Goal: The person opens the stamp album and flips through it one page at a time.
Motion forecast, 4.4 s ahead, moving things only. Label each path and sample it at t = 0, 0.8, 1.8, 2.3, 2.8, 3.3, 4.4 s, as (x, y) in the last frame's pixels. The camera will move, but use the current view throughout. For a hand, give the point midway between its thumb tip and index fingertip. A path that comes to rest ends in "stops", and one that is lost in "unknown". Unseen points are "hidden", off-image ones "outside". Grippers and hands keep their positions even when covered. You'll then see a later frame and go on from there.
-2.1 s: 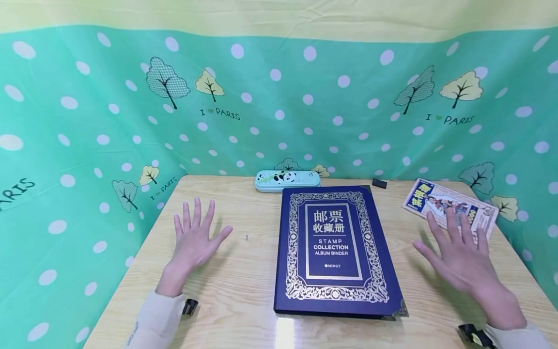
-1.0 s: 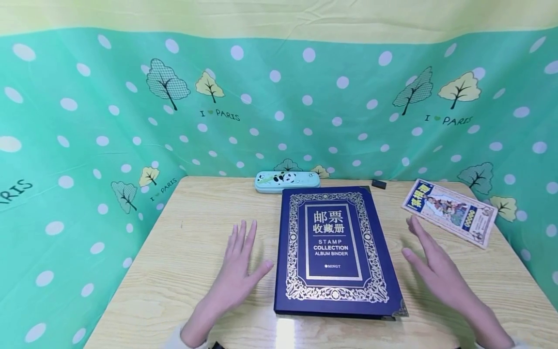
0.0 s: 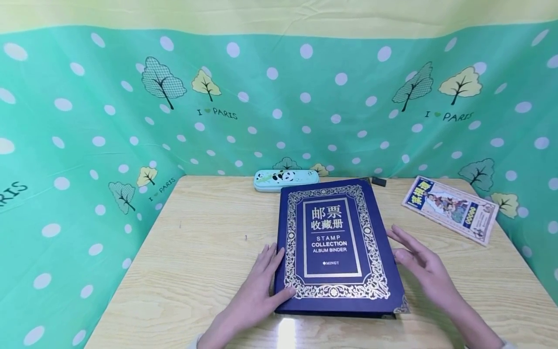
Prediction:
navy blue stamp album: (334, 246) (325, 239) (319, 240) (316, 244) (308, 248) (291, 248) (293, 256)
left hand: (287, 268) (339, 274) (345, 268) (310, 257) (256, 238) (205, 232) (173, 254)
right hand: (395, 239) (395, 217) (377, 216) (354, 228) (348, 257) (349, 269) (371, 277)

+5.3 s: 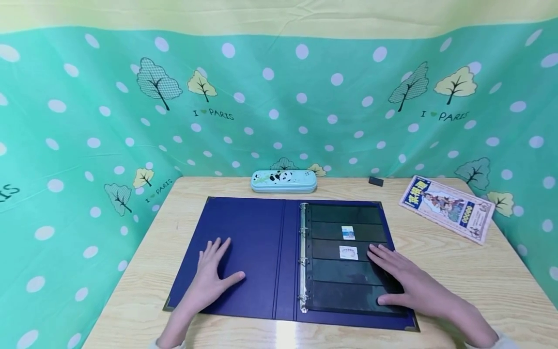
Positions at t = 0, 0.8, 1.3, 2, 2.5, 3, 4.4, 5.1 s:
black album page with blue and white stamps: (350, 256) (350, 256) (350, 256) (350, 256) (350, 255) (350, 254) (349, 252) (335, 253)
left hand: (233, 259) (260, 268) unknown
right hand: (369, 277) (370, 241) (374, 219) (369, 226) (367, 228) (369, 223) (388, 248) (350, 256)

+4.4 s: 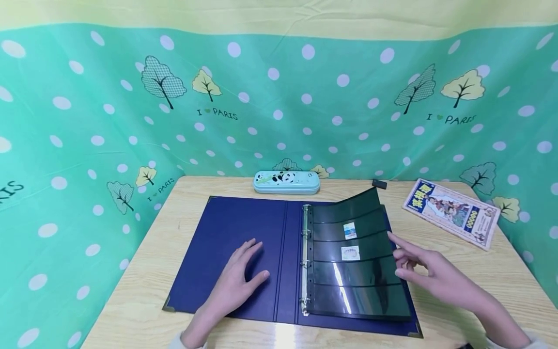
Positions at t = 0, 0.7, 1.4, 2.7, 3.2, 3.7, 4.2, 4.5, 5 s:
black album page with blue and white stamps: (352, 255) (338, 256) (317, 255) (294, 248) (282, 243) (276, 240) (273, 240) (268, 243) (260, 246)
left hand: (262, 260) (296, 256) (299, 246) (263, 237) (252, 231) (245, 224) (240, 223) (230, 225) (219, 229)
right hand: (392, 252) (354, 259) (339, 254) (368, 251) (367, 268) (367, 272) unknown

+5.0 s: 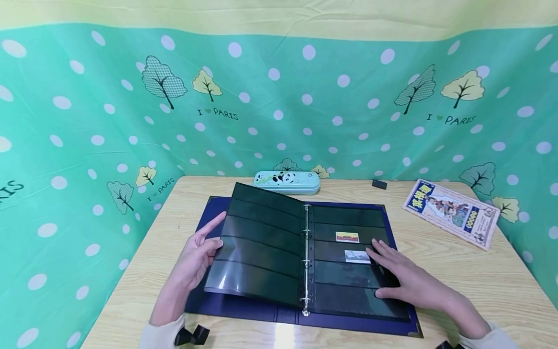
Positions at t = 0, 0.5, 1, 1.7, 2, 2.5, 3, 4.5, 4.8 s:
left hand: (219, 229) (216, 235) (218, 242) (227, 242) (229, 244) (233, 252) (237, 256) stops

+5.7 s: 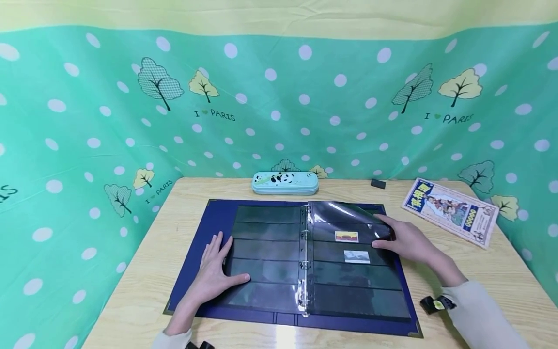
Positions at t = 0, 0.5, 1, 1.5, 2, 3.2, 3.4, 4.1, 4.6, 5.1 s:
black album page with yellow-red and gray stamps: (356, 258) (355, 259) (355, 259) (356, 257) (351, 256) (314, 261) (310, 259) (301, 255) (284, 247) (279, 243)
left hand: (235, 258) (235, 258) (236, 257) (235, 256) (249, 252) (292, 253) (292, 254) (276, 248) (254, 237) (252, 236)
right hand: (371, 229) (382, 226) (388, 250) (393, 262) (378, 258) (342, 259) (342, 259) (368, 244) (366, 250) (367, 266)

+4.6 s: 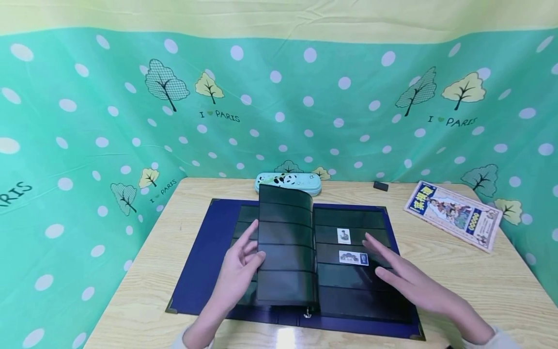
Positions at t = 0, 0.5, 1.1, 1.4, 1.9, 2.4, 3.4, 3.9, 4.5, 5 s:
black album page with yellow-red and gray stamps: (287, 246) (282, 243) (277, 240) (275, 241) (270, 242) (262, 249) (262, 254) stops
left hand: (257, 237) (255, 235) (246, 227) (244, 228) (233, 231) (223, 236) (223, 244) (229, 248) (233, 255) (237, 258)
right hand: (369, 251) (369, 267) (369, 276) stops

